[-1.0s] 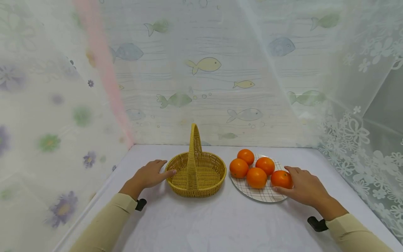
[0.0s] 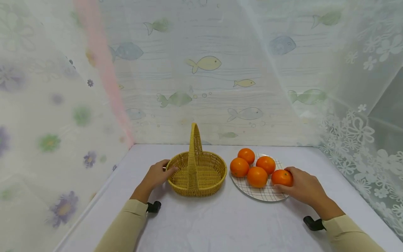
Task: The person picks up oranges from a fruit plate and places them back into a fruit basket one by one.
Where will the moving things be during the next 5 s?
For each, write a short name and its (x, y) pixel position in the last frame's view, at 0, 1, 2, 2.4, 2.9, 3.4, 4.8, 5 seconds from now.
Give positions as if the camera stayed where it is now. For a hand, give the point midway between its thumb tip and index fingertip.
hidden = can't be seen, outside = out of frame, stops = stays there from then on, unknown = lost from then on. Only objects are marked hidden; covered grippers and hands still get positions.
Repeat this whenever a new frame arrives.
orange: (282, 179) (277, 169) (259, 162) (248, 159) (239, 158) (227, 161) (210, 168) (210, 168)
right hand: (278, 178) (272, 168) (253, 161) (244, 158) (236, 156) (225, 160) (209, 168) (208, 168)

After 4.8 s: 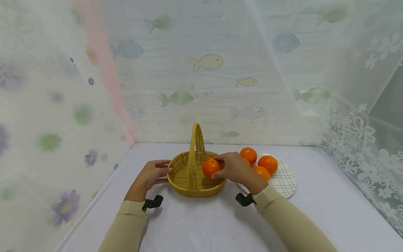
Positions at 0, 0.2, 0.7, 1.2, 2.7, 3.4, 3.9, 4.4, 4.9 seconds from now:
orange: (212, 168) (212, 168) (209, 172) (207, 175) stops
orange: (260, 176) (260, 176) (260, 176) (260, 176) hidden (257, 176) (262, 178) (268, 180) (273, 181)
right hand: (210, 167) (210, 168) (207, 171) (205, 173) (229, 166) (245, 172) (253, 176) (262, 179) (264, 181)

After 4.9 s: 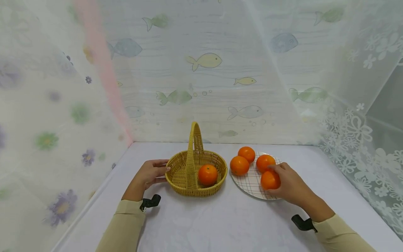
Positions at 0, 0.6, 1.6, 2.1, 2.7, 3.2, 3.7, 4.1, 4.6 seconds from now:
orange: (271, 181) (268, 178) (264, 176) (257, 175) (250, 172) (243, 170) (236, 168) (230, 167) (226, 166)
right hand: (262, 180) (262, 177) (261, 176) (255, 175) (249, 172) (242, 171) (235, 170) (230, 167) (224, 165)

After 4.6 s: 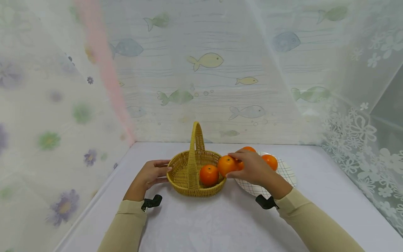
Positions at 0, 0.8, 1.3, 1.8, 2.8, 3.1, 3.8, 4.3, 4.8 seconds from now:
orange: (227, 167) (221, 166) (218, 168) (214, 169) (207, 176) (205, 177) (203, 179) stops
right hand: (225, 166) (219, 165) (216, 167) (212, 168) (204, 176) (203, 178) stops

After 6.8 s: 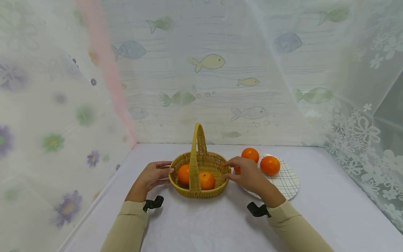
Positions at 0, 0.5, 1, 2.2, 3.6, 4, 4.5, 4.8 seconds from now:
orange: (242, 167) (242, 167) (242, 167) (246, 166) (241, 165) (239, 165) (233, 164) (231, 164)
right hand: (222, 171) (231, 167) (236, 166) (242, 167) (238, 166) (236, 166) (231, 165) (229, 164)

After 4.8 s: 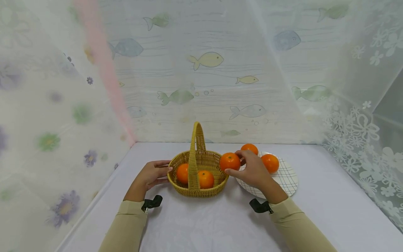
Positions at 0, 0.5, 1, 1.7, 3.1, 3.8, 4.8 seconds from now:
orange: (230, 163) (227, 163) (224, 163) (219, 162) (209, 165) stops
right hand: (228, 163) (226, 164) (222, 163) (218, 162) (216, 166) (217, 165) (232, 163)

